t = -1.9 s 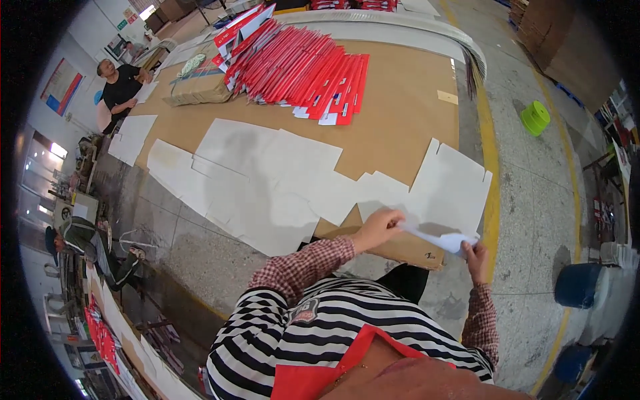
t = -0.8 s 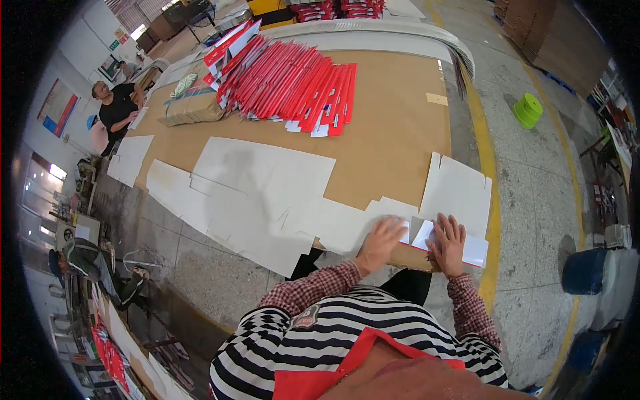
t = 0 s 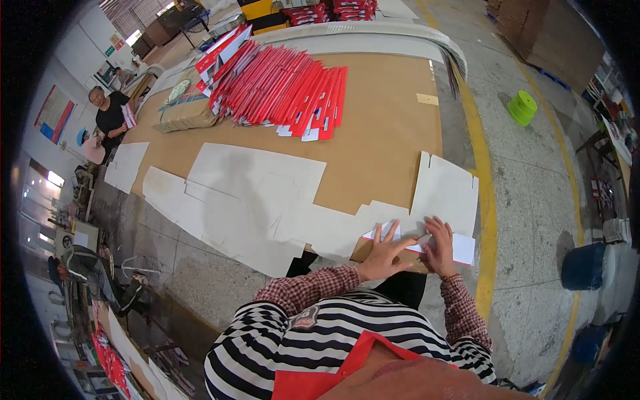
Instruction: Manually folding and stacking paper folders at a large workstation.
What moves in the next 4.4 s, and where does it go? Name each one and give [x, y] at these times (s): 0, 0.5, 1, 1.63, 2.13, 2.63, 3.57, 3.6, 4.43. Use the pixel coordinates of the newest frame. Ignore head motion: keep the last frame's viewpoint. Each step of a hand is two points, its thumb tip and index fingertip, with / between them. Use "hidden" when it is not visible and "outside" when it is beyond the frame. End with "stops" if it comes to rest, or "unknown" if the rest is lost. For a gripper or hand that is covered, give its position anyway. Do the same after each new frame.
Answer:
red and white cardboard folder: [408, 215] [431, 237] [431, 222] [405, 206] [410, 212] [407, 214] [426, 212] [429, 213] [418, 207]
left hand: [409, 268]/[416, 237] [412, 305]/[440, 263] [361, 246]/[364, 237] [329, 242]/[333, 232] [299, 228]/[298, 213] [289, 234]/[274, 225] [365, 250]/[368, 208] [369, 253]/[373, 203] [381, 227]/[387, 201]
right hand: [426, 244]/[427, 224] [448, 251]/[462, 239] [433, 241]/[444, 216] [353, 250]/[351, 226] [350, 257]/[348, 237] [352, 258]/[349, 241] [373, 260]/[368, 235] [384, 258]/[380, 229] [419, 251]/[423, 231]

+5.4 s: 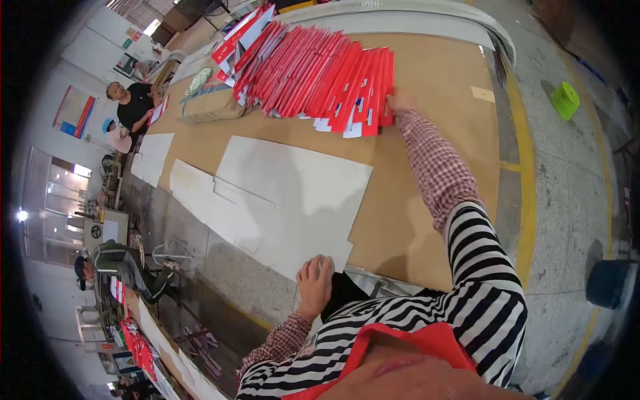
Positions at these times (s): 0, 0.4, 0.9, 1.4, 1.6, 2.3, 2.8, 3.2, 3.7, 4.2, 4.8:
red and white cardboard folder: [386, 88] [375, 107] hidden hidden hidden hidden hidden hidden hidden hidden hidden
red and white cardboard folder: [275, 205] [301, 249] [452, 263] [457, 263] [452, 260] [464, 263] [446, 244] [454, 240] [452, 246] [450, 253] [465, 253]
left hand: [332, 281]/[329, 258] [332, 275]/[343, 261] [412, 282]/[435, 269] [427, 279]/[440, 259] [402, 263]/[404, 247] [434, 322]/[462, 281] [395, 247]/[391, 236] [373, 243]/[368, 234] [369, 268]/[382, 249] [350, 264]/[336, 256] [416, 288]/[418, 232]
right hand: [406, 92]/[406, 85] [421, 222]/[415, 192] [495, 302]/[489, 282] [456, 271]/[464, 249] [448, 283]/[449, 260] [470, 271]/[482, 247] [438, 275]/[452, 241] [400, 257]/[403, 224] [402, 268]/[401, 243] [409, 286]/[407, 269] [442, 278]/[441, 250]

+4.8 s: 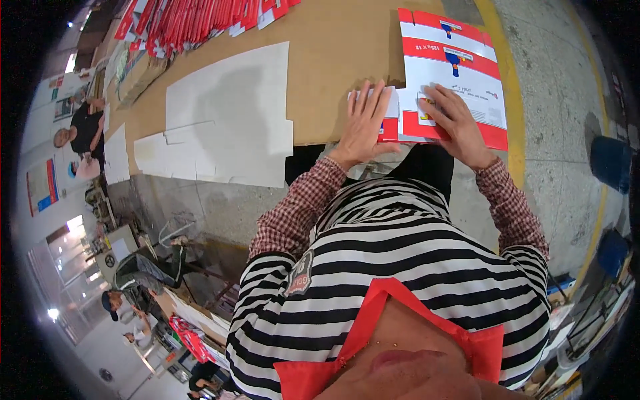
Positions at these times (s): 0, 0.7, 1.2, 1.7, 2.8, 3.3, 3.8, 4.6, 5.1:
red and white cardboard folder: [445, 88] [448, 74] [380, 19] outside outside outside outside hidden hidden
red and white cardboard folder: [225, 120] [225, 120] [225, 120] [230, 122] [399, 82] [411, 81] [415, 75] [380, 66] [374, 67]
left hand: [404, 152]/[386, 89] [392, 99]/[394, 73] [309, 160]/[284, 144] [271, 180]/[268, 169] [414, 127]/[417, 102] [392, 123]/[386, 106] [411, 156]/[414, 110] [364, 155]/[367, 123] [335, 119]/[336, 108]
right hand: [434, 138]/[420, 102] [493, 129]/[492, 114] [448, 12]/outside outside [476, 98]/[485, 73] [436, 122]/[431, 100] [489, 127]/[508, 121] [382, 117]/[358, 89] [376, 126]/[364, 95]

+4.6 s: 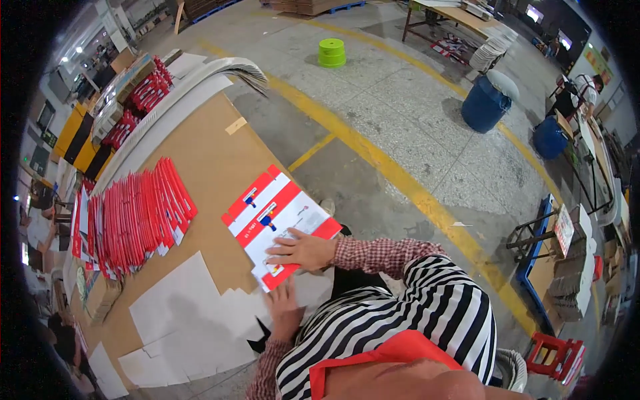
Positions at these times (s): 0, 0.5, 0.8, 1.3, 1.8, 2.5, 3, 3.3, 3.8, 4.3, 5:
red and white cardboard folder: [275, 230] [272, 233] [283, 227] [280, 229] [286, 232] [283, 233] [288, 227] [284, 226] [285, 223] [276, 213] [278, 215]
left hand: [307, 301]/[292, 277] [270, 288]/[266, 280] [264, 291]/[256, 285] [267, 298]/[258, 292] [286, 312]/[276, 293] [258, 315]/[232, 324] [253, 319]/[251, 316] [250, 318]/[249, 316] [291, 287]/[261, 263] [282, 265]/[254, 240] [283, 262]/[265, 242]
right hand: [297, 266]/[267, 257] [297, 275]/[273, 259] [310, 260]/[293, 252] [283, 288]/[262, 278] [294, 286]/[277, 277] [294, 284]/[278, 276] [288, 287]/[272, 277] [288, 292]/[272, 283] [307, 287]/[283, 279] [300, 252]/[274, 235] [304, 254]/[289, 241]

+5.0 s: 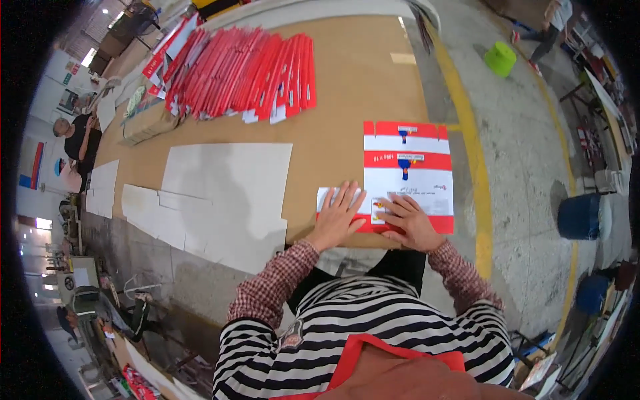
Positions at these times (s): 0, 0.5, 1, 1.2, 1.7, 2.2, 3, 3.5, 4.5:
red and white cardboard folder: [400, 182] [384, 138] [295, 87] [314, 75] [322, 79] [322, 79] hidden hidden hidden
red and white cardboard folder: [215, 205] [215, 205] [215, 205] [218, 200] [243, 199] [402, 197] [385, 213] [395, 202] [390, 187]
left hand: [363, 223]/[363, 193] [379, 215]/[365, 186] [282, 269]/[259, 250] [274, 267]/[262, 245] [254, 235]/[258, 234] [369, 251]/[381, 228] [356, 242]/[360, 223] [386, 256]/[387, 218] [350, 227]/[345, 220]
right hand: [389, 233]/[386, 211] [406, 189]/[413, 166] [353, 74]/[354, 65] [315, 82]/[319, 79] [368, 207]/[366, 175] [442, 245]/[440, 230] [408, 242]/[405, 218] [406, 242]/[404, 215] [403, 230]/[402, 193]

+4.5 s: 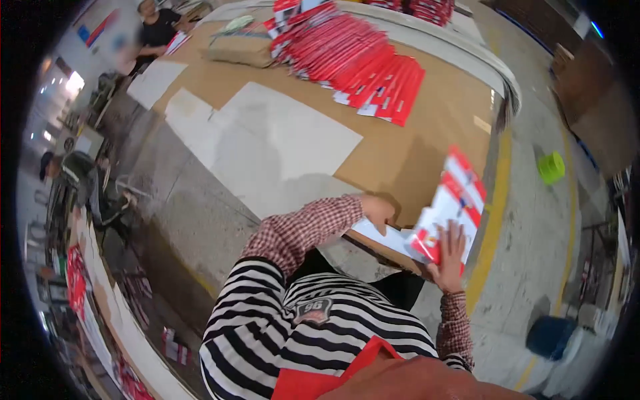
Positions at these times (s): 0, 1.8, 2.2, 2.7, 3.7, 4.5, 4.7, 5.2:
red and white cardboard folder: [440, 215] [441, 228] [437, 223] [441, 219] hidden hidden hidden hidden
left hand: [381, 235]/[379, 227] [393, 249]/[397, 224] [386, 257]/[396, 212] [392, 240]/[405, 216] [316, 227]/[306, 210] [323, 201]/[317, 203] stops
right hand: [428, 257]/[442, 227] [394, 266]/[396, 242] [398, 263]/[410, 231] [416, 259]/[423, 240] [342, 114]/[335, 109] [201, 172]/[197, 169] [201, 174]/[198, 171] [196, 169]/[193, 164]

